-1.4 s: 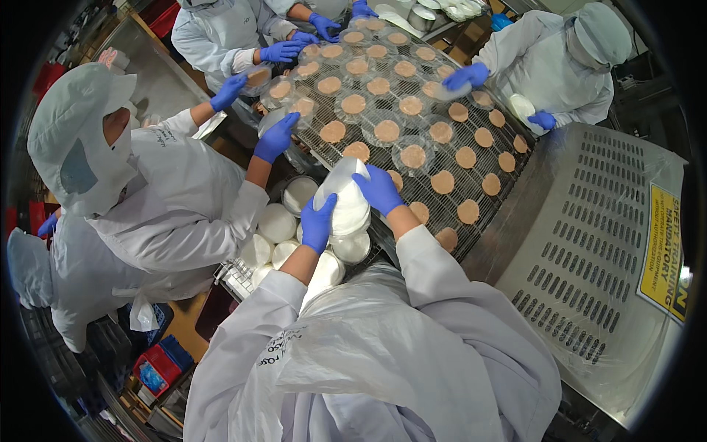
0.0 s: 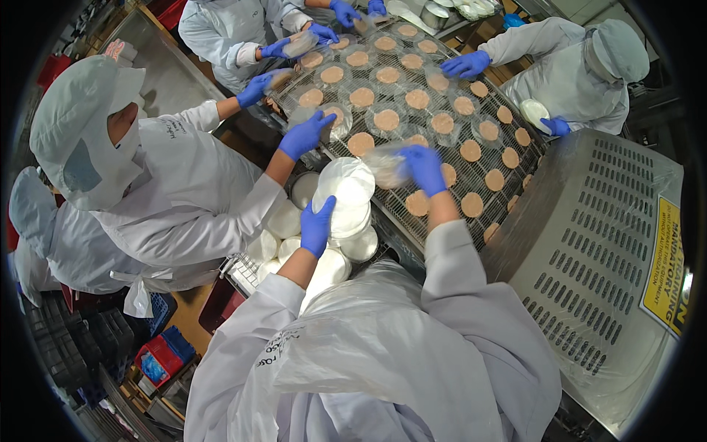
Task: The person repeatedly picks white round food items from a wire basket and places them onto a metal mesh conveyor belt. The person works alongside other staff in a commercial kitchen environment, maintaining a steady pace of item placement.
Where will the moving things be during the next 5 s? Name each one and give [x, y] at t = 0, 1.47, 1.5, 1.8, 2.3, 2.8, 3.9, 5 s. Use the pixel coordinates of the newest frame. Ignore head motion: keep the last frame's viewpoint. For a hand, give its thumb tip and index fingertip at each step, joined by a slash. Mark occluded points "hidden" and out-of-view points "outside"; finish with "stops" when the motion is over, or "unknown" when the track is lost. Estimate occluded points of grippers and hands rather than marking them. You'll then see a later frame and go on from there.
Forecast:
stack of white round sheets: [346, 194] [375, 220] [372, 221] [347, 215] [358, 204] [351, 217] [337, 219] [348, 183]
translucent round sheet: hidden [370, 198] [370, 198] [462, 161] [462, 146] [462, 146] [462, 146] hidden
translucent round sheet: hidden hidden hidden hidden hidden hidden [434, 167] [377, 123]
left hand: [333, 200]/[329, 196] [368, 221]/[361, 216] [366, 219]/[359, 213] [338, 210]/[334, 207] [348, 201]/[343, 197] [342, 213]/[339, 209] [327, 216]/[324, 212] [339, 174]/[334, 174]
right hand: [411, 153]/[406, 152] [403, 198]/[403, 193] [395, 195]/[397, 191] [468, 151]/[468, 148] [386, 182]/[389, 174] [490, 163]/[490, 161] [433, 173]/[435, 167] [362, 157]/[369, 154]

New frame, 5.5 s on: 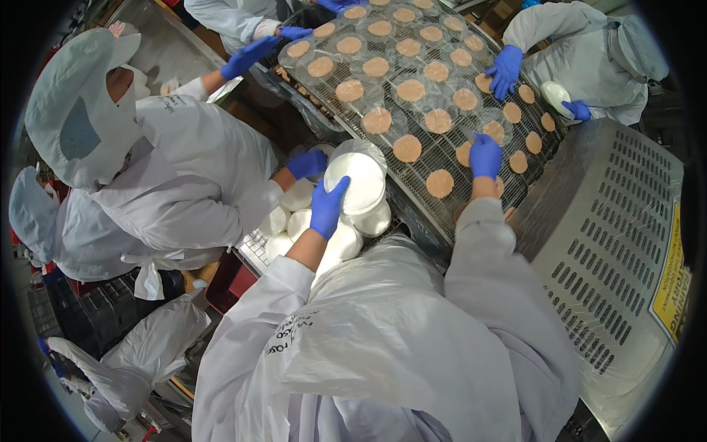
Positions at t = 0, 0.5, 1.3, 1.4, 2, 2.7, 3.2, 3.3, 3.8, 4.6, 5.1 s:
stack of white round sheets: [356, 180] [344, 219] [365, 180] [357, 181] [355, 181] [359, 176] [352, 164] [348, 171] [363, 164] [338, 183] [332, 191]
translucent round sheet: [492, 130] [501, 144] hidden hidden hidden hidden hidden hidden hidden hidden hidden
translucent round sheet: hidden hidden [425, 150] [488, 120] [502, 92] [502, 92] hidden hidden hidden hidden hidden
translucent round sheet: hidden hidden hidden hidden hidden hidden [479, 90] [502, 70] hidden hidden hidden
left hand: [351, 175]/[347, 168] [333, 214]/[332, 204] [351, 181]/[347, 171] [339, 180]/[338, 171] [341, 178]/[339, 173] [345, 176]/[342, 171] [338, 160]/[343, 153] [335, 164]/[344, 156] [348, 158]/[346, 154] [326, 178]/[325, 174] [320, 183]/[319, 180]
right hand: [482, 142]/[483, 136] [414, 141]/[415, 133] [440, 140]/[435, 131] [486, 114]/[487, 108] [410, 138]/[402, 129] [425, 117]/[429, 100] [492, 86]/[490, 78] [502, 85]/[500, 77] [388, 131]/[389, 124] [485, 127]/[482, 119] [444, 124]/[440, 119]

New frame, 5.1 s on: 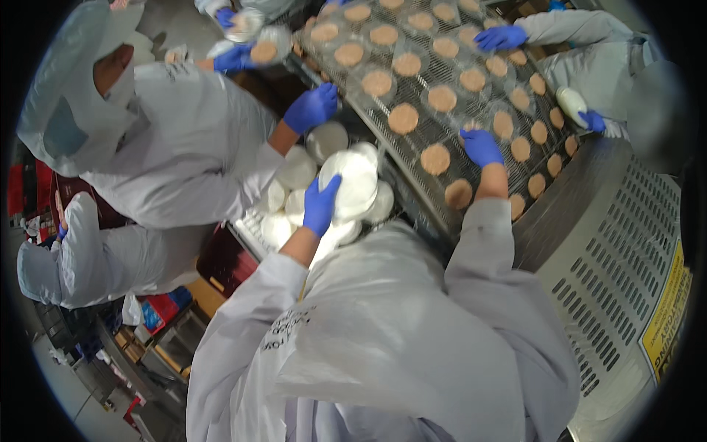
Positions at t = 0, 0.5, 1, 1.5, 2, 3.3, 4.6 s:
stack of white round sheets: [350, 183] [322, 180] [331, 172] [358, 159] [380, 171] [374, 188] [370, 160]
translucent round sheet: hidden hidden [441, 102] [460, 116] hidden hidden hidden
left hand: [339, 175]/[335, 171] [314, 175]/[309, 175] [318, 165]/[318, 162] [348, 151]/[344, 148] [363, 169]/[361, 164] [360, 184]/[356, 179] [354, 163]/[351, 158]
right hand: [471, 126]/[467, 120] [333, 168]/[339, 160] [467, 98]/[465, 97] [412, 124]/[412, 113] [408, 140]/[407, 135] [517, 108]/[524, 94] [475, 113]/[476, 114]

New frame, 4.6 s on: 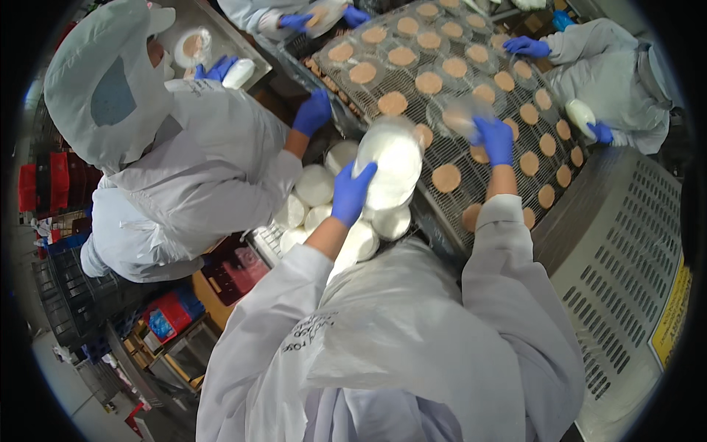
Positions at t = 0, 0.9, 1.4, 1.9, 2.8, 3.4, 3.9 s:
stack of white round sheets: [389, 165] [393, 173] [391, 169] [390, 172] [403, 177] [397, 195] [406, 194]
left hand: [374, 167]/[372, 163] [381, 171]/[379, 167] [380, 163]/[377, 159] [378, 173]/[375, 169] [392, 173]/[388, 168] [389, 189]/[386, 184] [397, 185]/[393, 178]
right hand: [483, 124]/[484, 126] [520, 122]/[517, 116] [419, 146]/[419, 137] [526, 139]/[526, 133] [524, 152]/[523, 146] [540, 163]/[538, 158] [437, 175]/[441, 169]

